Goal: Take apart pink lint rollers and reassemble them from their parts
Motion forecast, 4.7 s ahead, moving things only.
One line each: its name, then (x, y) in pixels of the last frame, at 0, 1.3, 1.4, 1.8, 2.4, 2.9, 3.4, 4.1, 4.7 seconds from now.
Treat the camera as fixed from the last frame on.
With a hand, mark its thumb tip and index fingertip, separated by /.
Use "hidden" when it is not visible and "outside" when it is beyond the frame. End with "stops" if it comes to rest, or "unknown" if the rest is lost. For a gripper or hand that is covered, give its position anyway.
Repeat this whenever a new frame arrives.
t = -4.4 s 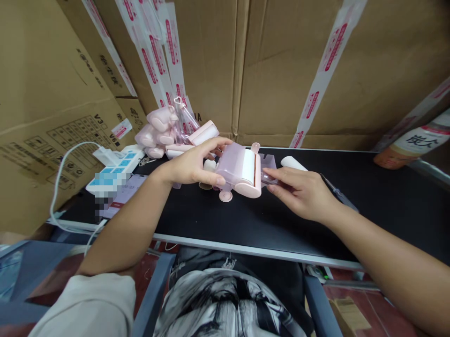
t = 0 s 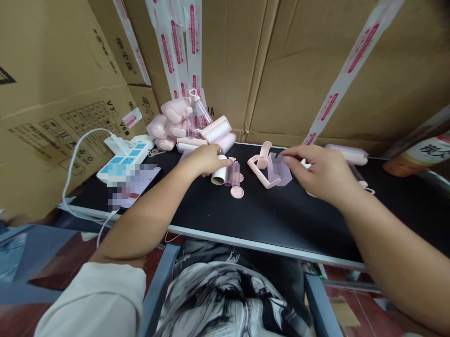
white adhesive paper roll: (220, 172) (261, 161) (266, 165) (271, 169) (269, 155) (230, 139) (233, 144) (259, 155) (260, 156)
round pink end cap: (237, 192) (284, 171) (286, 165) (278, 168) (268, 142) (231, 115) (229, 125) (242, 140) (245, 142)
round pink end cap: (240, 178) hidden hidden hidden hidden (238, 179) (247, 177) (266, 173) (264, 174)
left hand: (233, 164)/(222, 156) (253, 175)/(264, 155) (254, 179)/(268, 160) (259, 183)/(273, 161) (259, 166)/(268, 139) (239, 130)/(231, 119) (238, 132)/(233, 129) (257, 141)/(247, 147) (259, 142)/(249, 148)
right hand: (286, 160)/(278, 159) (288, 154)/(286, 163) (289, 153)/(286, 160) (280, 161)/(276, 161) (281, 157)/(267, 158) (239, 185)/(234, 166) (248, 185)/(246, 185) (266, 175)/(270, 169) (267, 176)/(260, 161)

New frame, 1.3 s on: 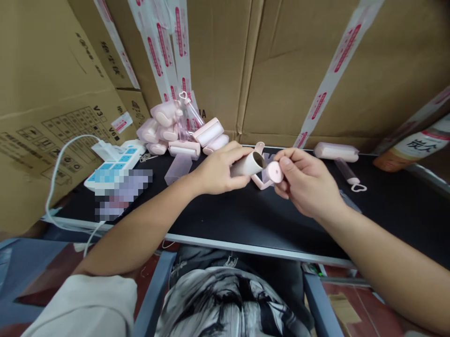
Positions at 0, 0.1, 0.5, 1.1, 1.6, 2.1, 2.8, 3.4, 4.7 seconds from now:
white adhesive paper roll: (247, 166) (251, 169) (256, 173) (250, 160) (218, 143) (222, 147) (244, 159) (246, 160) hidden
round pink end cap: (275, 172) (277, 166) (269, 169) (258, 144) (220, 118) (219, 127) (233, 143) (236, 144) hidden
round pink end cap: hidden hidden hidden hidden (232, 181) (240, 179) (258, 175) (256, 176) hidden
pink U-shaped roller frame: (259, 183) (259, 183) (259, 183) (259, 183) (259, 183) (259, 183) hidden hidden (253, 174)
left hand: (245, 177)/(255, 156) (246, 182)/(259, 161) (251, 186)/(265, 162) (250, 168)/(258, 140) (228, 133)/(220, 122) (228, 135)/(223, 131) (247, 142)/(238, 149) (249, 144)/(240, 150) (255, 191)/(258, 178)
right hand: (277, 155)/(277, 164) (278, 155)/(276, 161) (270, 163)/(267, 162) (271, 159)/(258, 160) (232, 187)/(227, 168) (241, 188)/(239, 187) (257, 177)/(262, 171) (259, 178)/(252, 162) unknown

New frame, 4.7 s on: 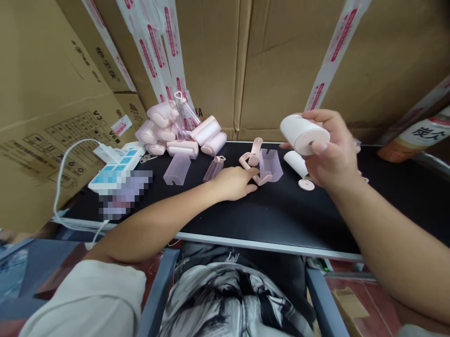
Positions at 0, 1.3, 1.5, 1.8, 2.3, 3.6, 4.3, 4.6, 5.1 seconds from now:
white adhesive paper roll: hidden (273, 203) (271, 203) (276, 208) (270, 203) (308, 207) stops
pink U-shaped roller frame: (250, 170) (248, 183) (248, 184) (248, 184) (248, 184) (241, 184) (245, 165) (236, 167) (239, 171)
translucent purple roller handle: (217, 169) (217, 169) (217, 169) (217, 169) (220, 172) (284, 160) (273, 172) (268, 173) (263, 176)
left hand: (253, 187)/(256, 174) (244, 207)/(242, 205) (234, 203)/(238, 199) (223, 162)/(227, 161) (224, 181)/(212, 182) (245, 192)/(244, 180) (256, 178)/(251, 174) (248, 144)/(254, 166) (249, 149)/(245, 177)

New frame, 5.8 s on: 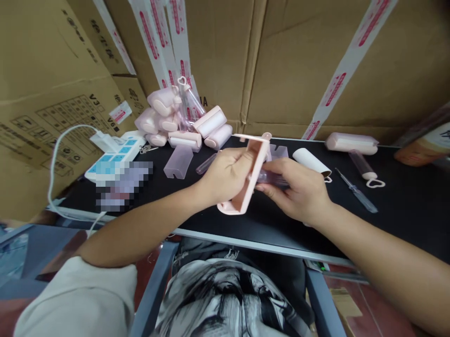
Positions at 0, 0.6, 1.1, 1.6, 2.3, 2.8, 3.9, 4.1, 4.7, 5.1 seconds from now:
pink U-shaped roller frame: (249, 176) (252, 187) (252, 187) (253, 188) (240, 184) (247, 191) (276, 190) (274, 187) (269, 177) (259, 165)
translucent purple roller handle: (271, 178) (264, 189) (263, 188) (266, 186) (255, 190) (257, 193) hidden hidden (282, 187) (281, 181)
left hand: (273, 141)/(254, 176) (260, 154)/(247, 174) (264, 155)/(258, 163) (253, 165)/(256, 145) (256, 156)/(265, 149) (266, 164)/(267, 163) (267, 212)/(305, 167) (262, 211)/(301, 173) (270, 194)/(270, 179) (279, 185)/(267, 165)
right hand: (258, 185)/(259, 175) (253, 194)/(253, 184) (256, 193)/(249, 181) (255, 189)/(247, 180) (261, 197)/(248, 187) (257, 203)/(248, 191) (279, 203)/(262, 187) (278, 201)/(263, 189) (276, 197)/(268, 185) (271, 189)/(261, 173)

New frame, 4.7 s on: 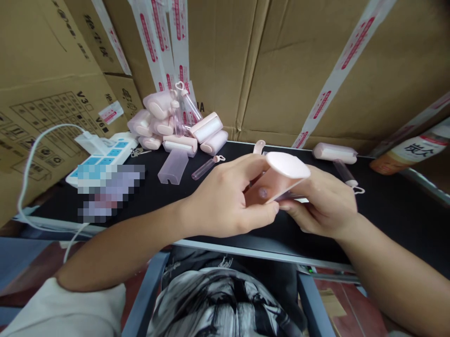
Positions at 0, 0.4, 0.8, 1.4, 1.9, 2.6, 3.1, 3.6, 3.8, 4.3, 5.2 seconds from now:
white adhesive paper roll: hidden hidden hidden (305, 209) (294, 173) (271, 187) (268, 192) (262, 196) (260, 195) (279, 187) (273, 212)
pink U-shaped roller frame: (271, 185) (261, 172) (266, 174) (235, 181) (244, 193) (247, 195) (245, 196) (240, 205) (238, 204) (259, 190) (255, 202)
left hand: (274, 202)/(274, 188) (282, 193)/(269, 174) (284, 199)/(273, 176) (253, 164)/(223, 172) (253, 157)/(250, 162) (256, 153)/(253, 166) (262, 156)/(253, 169) (264, 159)/(254, 167) (261, 160)/(252, 168) (277, 163)/(272, 156) (283, 212)/(276, 181)
right hand: (279, 205)/(270, 194) (273, 197)/(264, 182) (274, 202)/(266, 187) (292, 195)/(296, 188) (304, 161)/(296, 150) (273, 175)/(274, 164) (268, 186)/(276, 169) (265, 196)/(270, 180) (262, 195)/(266, 179) (280, 185)/(274, 161) (274, 180)/(256, 204)

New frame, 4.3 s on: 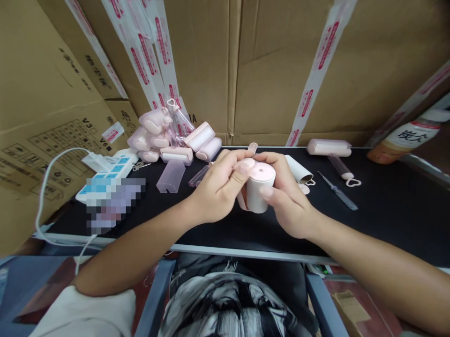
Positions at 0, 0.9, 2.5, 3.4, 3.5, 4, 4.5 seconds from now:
white adhesive paper roll: (259, 188) (256, 211) (252, 216) (257, 194) (257, 188) (229, 144) (250, 186)
pink U-shaped roller frame: (243, 192) (240, 204) (238, 217) (240, 193) (240, 190) (222, 163) (236, 190)
translucent purple roller cover: (260, 163) (260, 163) (260, 163) (260, 163) (260, 163) (260, 163) (265, 173)
left hand: (253, 167)/(253, 159) (259, 211)/(260, 183) (270, 223)/(249, 195) (259, 187)/(248, 171) (255, 177)/(242, 171) (222, 136)/(220, 150) (247, 186)/(239, 177)
right hand: (258, 186)/(254, 165) (253, 182)/(243, 205) (260, 183)/(227, 207) (254, 191)/(235, 190) (261, 175)/(242, 181) (276, 155)/(278, 149) (261, 186)/(252, 160)

